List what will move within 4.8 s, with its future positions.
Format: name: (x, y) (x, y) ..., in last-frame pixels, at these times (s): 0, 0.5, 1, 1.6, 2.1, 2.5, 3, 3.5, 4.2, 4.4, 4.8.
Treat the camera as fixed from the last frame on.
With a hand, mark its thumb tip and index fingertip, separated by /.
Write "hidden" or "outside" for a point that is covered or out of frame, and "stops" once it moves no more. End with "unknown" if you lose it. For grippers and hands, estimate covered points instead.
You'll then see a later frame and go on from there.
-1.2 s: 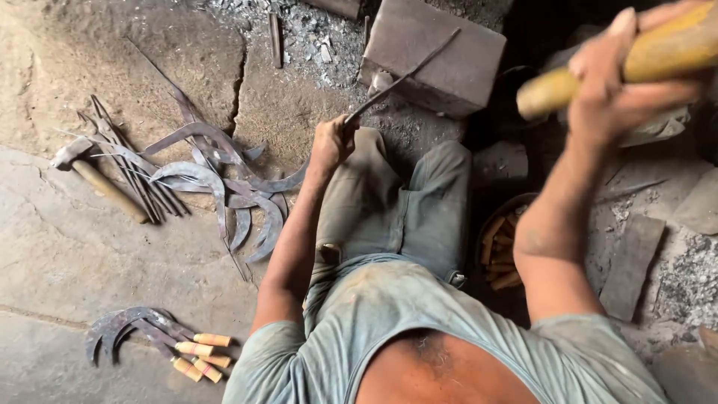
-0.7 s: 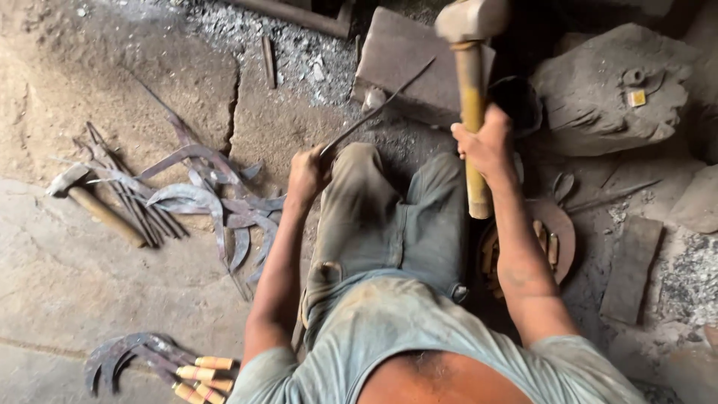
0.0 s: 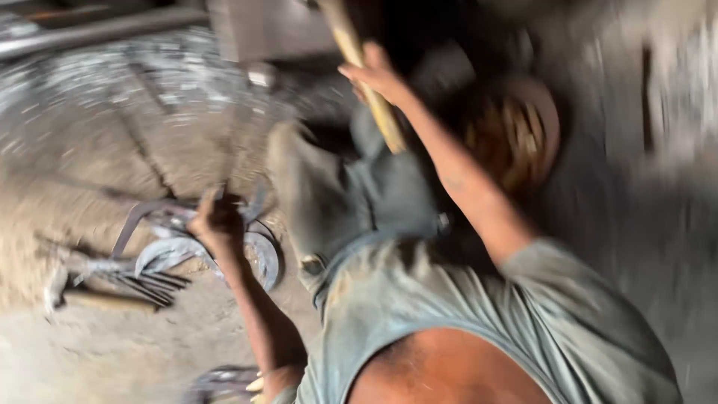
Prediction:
curved steel sickle blade with long tang: (223, 174) (183, 147) (212, 128) (240, 112) (342, 126) (342, 139) (336, 141) (329, 136) (277, 88) (280, 73) (266, 83)
short wooden sickle handle: hidden hidden hidden hidden (504, 35) outside outside outside (357, 16) (318, 20) (245, 10)
left hand: (213, 195)/(224, 190) (192, 185)/(196, 168) (215, 165)/(225, 157) (236, 147)/(245, 144) (297, 162)/(308, 162) (300, 175)/(310, 178) (296, 179)/(308, 183) (301, 174)/(308, 177) (270, 106)/(261, 86) (280, 65)/(256, 34) outside/(259, 19)
right hand: (341, 70)/(356, 62) (494, 134)/(495, 115) (489, 137)/(493, 129) (486, 109)/(486, 103) outside/(528, 2) outside outside outside outside (292, 31)/(308, 19) (343, 45)/(358, 19)

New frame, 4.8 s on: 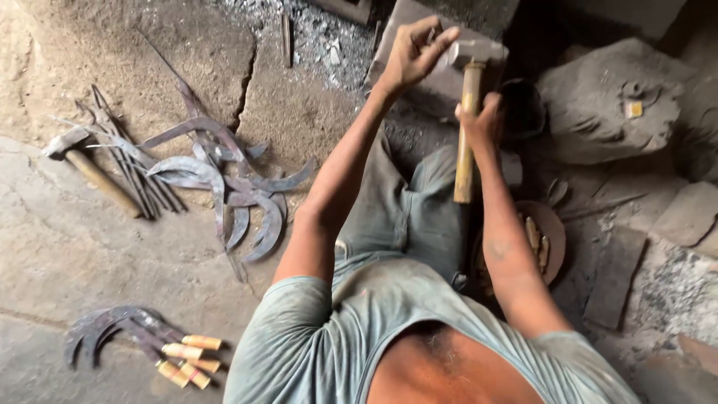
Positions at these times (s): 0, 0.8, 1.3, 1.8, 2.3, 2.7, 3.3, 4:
large sledge hammer with yellowish wooden shaft: (470, 110) (562, 104) (544, 116) (489, 142) (508, 231) (532, 244) (537, 272) (541, 285)
curved steel sickle blade with long tang: (400, 98) (370, 100) (374, 92) (374, 93) (404, 110) (416, 128) (411, 127) (399, 143)
short wooden sickle handle: (426, 39) (427, 69) (428, 63) (422, 68) (451, 17) (428, 45) (425, 48) (402, 79)
left hand: (453, 38)/(431, 51) (446, 66)/(434, 76) (444, 64)/(433, 68) (438, 74)/(425, 81) (451, 34)/(460, 19) (434, 34)/(432, 39) (437, 43)/(435, 45) (409, 78)/(397, 89)
right hand: (460, 107)/(484, 95) (537, 70)/(542, 55) (513, 87)/(524, 59) (465, 134)/(473, 124) (477, 222)/(489, 216) (497, 229)/(513, 223) (510, 251)/(521, 255) (516, 265)/(535, 268)

